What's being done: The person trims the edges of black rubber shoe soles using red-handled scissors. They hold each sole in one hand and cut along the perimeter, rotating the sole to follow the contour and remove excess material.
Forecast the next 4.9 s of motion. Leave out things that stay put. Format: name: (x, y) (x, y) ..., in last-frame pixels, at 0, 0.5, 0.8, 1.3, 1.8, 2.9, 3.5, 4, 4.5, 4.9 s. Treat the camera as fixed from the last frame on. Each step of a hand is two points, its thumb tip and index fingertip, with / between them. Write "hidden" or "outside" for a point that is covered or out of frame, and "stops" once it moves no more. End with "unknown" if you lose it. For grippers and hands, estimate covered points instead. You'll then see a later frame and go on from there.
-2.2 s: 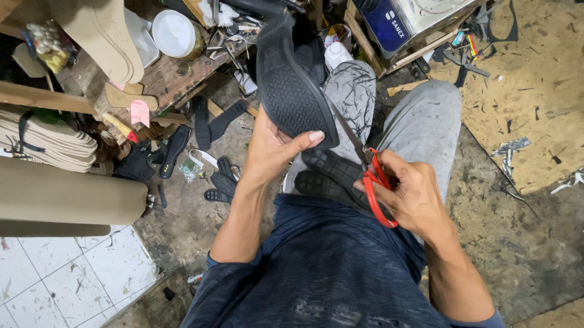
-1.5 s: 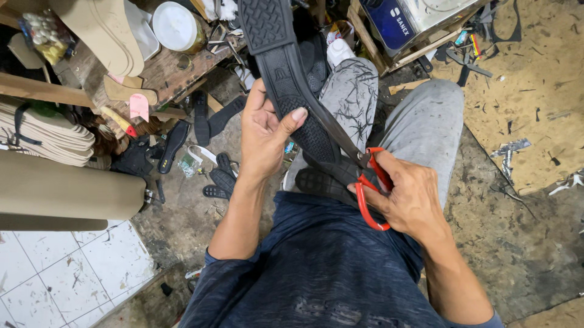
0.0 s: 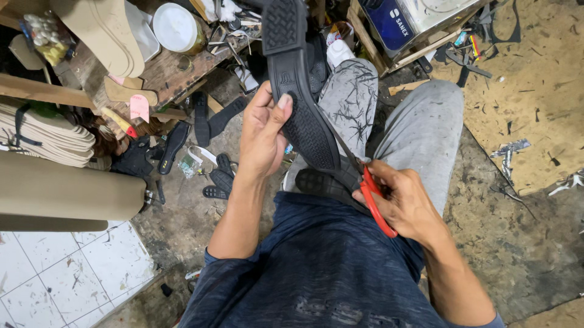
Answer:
red-handled scissors: (362, 175) (362, 166) (370, 170) (367, 177) (368, 171) (365, 165) (369, 157) (368, 150) (375, 159) (368, 153)
black rubber shoe sole: (294, 91) (310, 124) (304, 115) (297, 111) (323, 130) (326, 148) (324, 146) (323, 142) (301, 124) (305, 125)
left hand: (294, 101)/(293, 82) (313, 122)/(297, 83) (306, 116)/(284, 75) (299, 111)/(277, 77) (322, 131)/(310, 96) (304, 114)/(298, 93) (313, 125)/(310, 98) (321, 132)/(321, 99) (291, 127)/(309, 94) (298, 129)/(315, 96)
right hand: (354, 192)/(366, 178) (360, 180)/(381, 179) (364, 191)/(367, 176) (372, 196)/(358, 195) (365, 179)/(374, 182) (363, 179)/(372, 165) (358, 177)/(380, 159) (354, 170)/(380, 150) (372, 180)/(393, 161) (364, 176)/(384, 155)

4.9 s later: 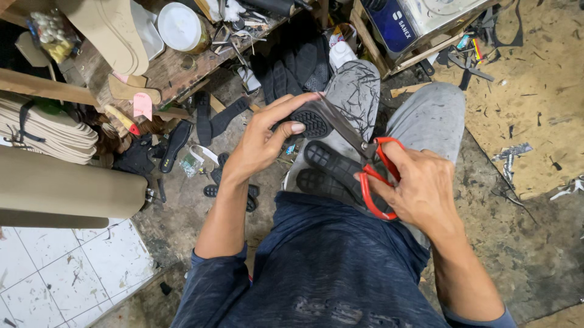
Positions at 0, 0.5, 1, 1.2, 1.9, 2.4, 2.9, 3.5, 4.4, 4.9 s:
red-handled scissors: (370, 154) (367, 156) (368, 158) (375, 158) (366, 153) (380, 146) (392, 147) (374, 159) (379, 153) (377, 152)
black rubber shoe sole: (307, 125) (312, 128) (304, 128) (302, 126) (321, 135) (330, 153) (328, 150) (315, 129) (298, 147) (292, 154)
left hand: (300, 128)/(317, 96) (307, 131)/(315, 107) (294, 130)/(313, 105) (290, 131)/(309, 107) (309, 129)/(299, 99) (302, 130)/(299, 96) (302, 113)/(314, 75) (305, 107)/(310, 96) (311, 129)/(319, 115) (308, 136)/(317, 127)
right hand: (365, 177)/(385, 156) (357, 182)/(384, 159) (362, 183)/(389, 165) (372, 181)/(396, 164) (353, 177)/(380, 157) (370, 156)/(373, 159) (354, 191)/(372, 170) (365, 176)/(382, 158) (377, 177)/(403, 157) (378, 179)/(404, 157)

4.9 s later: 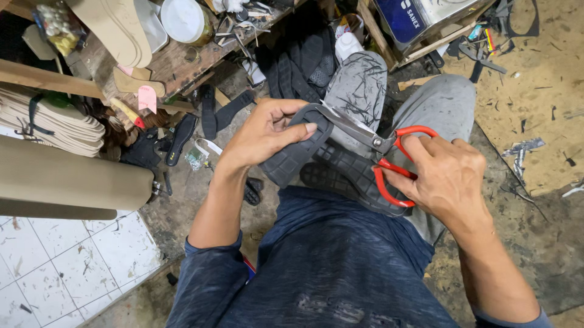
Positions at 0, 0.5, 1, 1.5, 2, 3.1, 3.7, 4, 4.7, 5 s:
red-handled scissors: (382, 147) (383, 149) (384, 149) (399, 149) (374, 148) (376, 144) (443, 121) (503, 145) (486, 126) (463, 133)
black rubber shoe sole: (296, 148) (289, 153) (283, 157) (267, 39) (272, 72) (293, 80) (291, 90) (290, 142) hidden hidden
black rubber shoe sole: (356, 170) (356, 170) (356, 170) (356, 170) (356, 170) (356, 170) (356, 170) (356, 170) (355, 180) (344, 137)
left hand: (312, 129)/(321, 120) (310, 138)/(322, 130) (307, 143)/(320, 136) (300, 89)/(267, 41) (319, 106)/(278, 54) (330, 126)/(304, 65) (310, 105)/(303, 85) (289, 120)/(293, 117) (389, 184)/(400, 158) (378, 137)/(368, 121)
right hand: (382, 173)/(410, 152) (385, 173)/(415, 152) (393, 175)/(412, 150) (388, 159)/(404, 155) (366, 171)/(390, 147) (371, 169)/(396, 152) (428, 123)/(432, 131) (516, 124)/(481, 138) (476, 118)/(471, 127) (448, 136)/(443, 143)

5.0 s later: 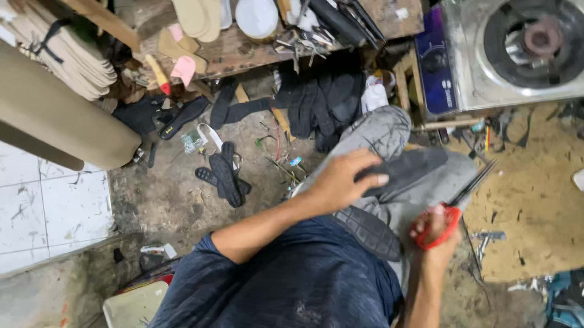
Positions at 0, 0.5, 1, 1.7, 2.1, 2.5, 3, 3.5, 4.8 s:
red-handled scissors: (452, 207) (413, 208) (412, 206) (400, 200) (381, 220) (378, 222) (370, 226) (371, 226) (378, 221)
black rubber shoe sole: (397, 173) (387, 142) (394, 139) (379, 140) (399, 130) (390, 110) (384, 113) (386, 126) (381, 155)
left hand: (383, 183)/(379, 166) (363, 140)/(368, 129) (340, 124)/(364, 119) (367, 149)/(376, 117) (362, 143)/(363, 109) (358, 140)/(356, 100) (356, 144)/(355, 106) (362, 156)/(360, 119) (357, 138)/(362, 114)
right hand: (438, 205)/(431, 209) (382, 218)/(382, 205) (382, 218)/(384, 200) (398, 220)/(374, 204) (381, 234)/(359, 223) (381, 246)/(359, 222) (355, 242)/(370, 236) (361, 233)/(366, 233) (356, 230)/(362, 218)

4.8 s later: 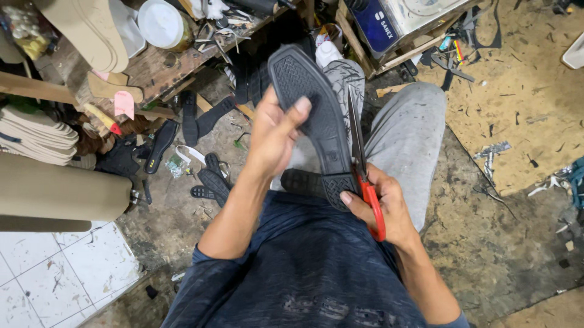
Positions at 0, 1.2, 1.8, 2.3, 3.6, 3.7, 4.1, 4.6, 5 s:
red-handled scissors: (364, 179) (357, 162) (358, 164) (364, 161) (371, 170) (374, 172) (403, 152) (356, 155) (348, 146)
black rubber shoe sole: (316, 123) (316, 120) (310, 123) (315, 130) (300, 147) (299, 148) (263, 24) (284, 92) (284, 99)
left hand: (310, 108)/(307, 82) (307, 112)/(304, 90) (306, 111)/(304, 84) (312, 119)/(314, 93) (307, 144)/(318, 124) (305, 146)/(315, 125) (197, 68)/(173, 50) (304, 115)/(301, 96) (308, 119)/(301, 98)
right hand: (345, 197)/(349, 183) (338, 186)/(369, 167) (345, 189)/(368, 175) (351, 183)/(372, 170) (369, 195)/(381, 183) (374, 194)/(382, 187) (381, 170)/(391, 170) (334, 182)/(364, 159) (319, 174)/(356, 144)

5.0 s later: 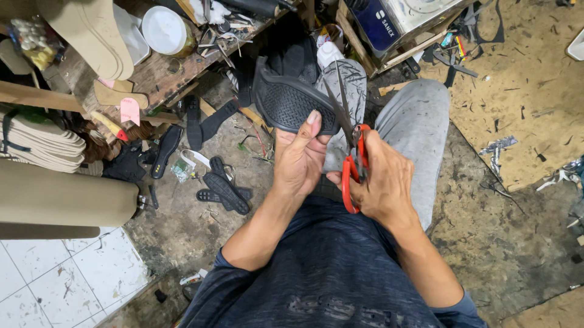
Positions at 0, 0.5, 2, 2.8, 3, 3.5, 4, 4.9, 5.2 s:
red-handled scissors: (353, 146) (358, 159) (356, 164) (368, 162) (364, 165) (366, 173) (365, 171) stops
black rubber shoe sole: (288, 100) (273, 74) (287, 78) (289, 87) (288, 86) (300, 97) (306, 101) (317, 128) (324, 132)
left hand: (313, 120)/(305, 99) (306, 117)/(294, 84) (310, 122)/(293, 80) (284, 94)/(290, 74) (286, 93)/(290, 73) (308, 115)/(292, 69) (314, 123)/(299, 78) (315, 122)/(303, 88) (317, 124)/(307, 86)
right hand: (325, 174)/(361, 144) (343, 184)/(371, 169) (345, 184)/(367, 172) (357, 177)/(364, 175) (358, 178)/(361, 181) (360, 191)/(362, 180) (361, 188)/(364, 180) (364, 183)/(370, 182) (361, 175)/(371, 178)

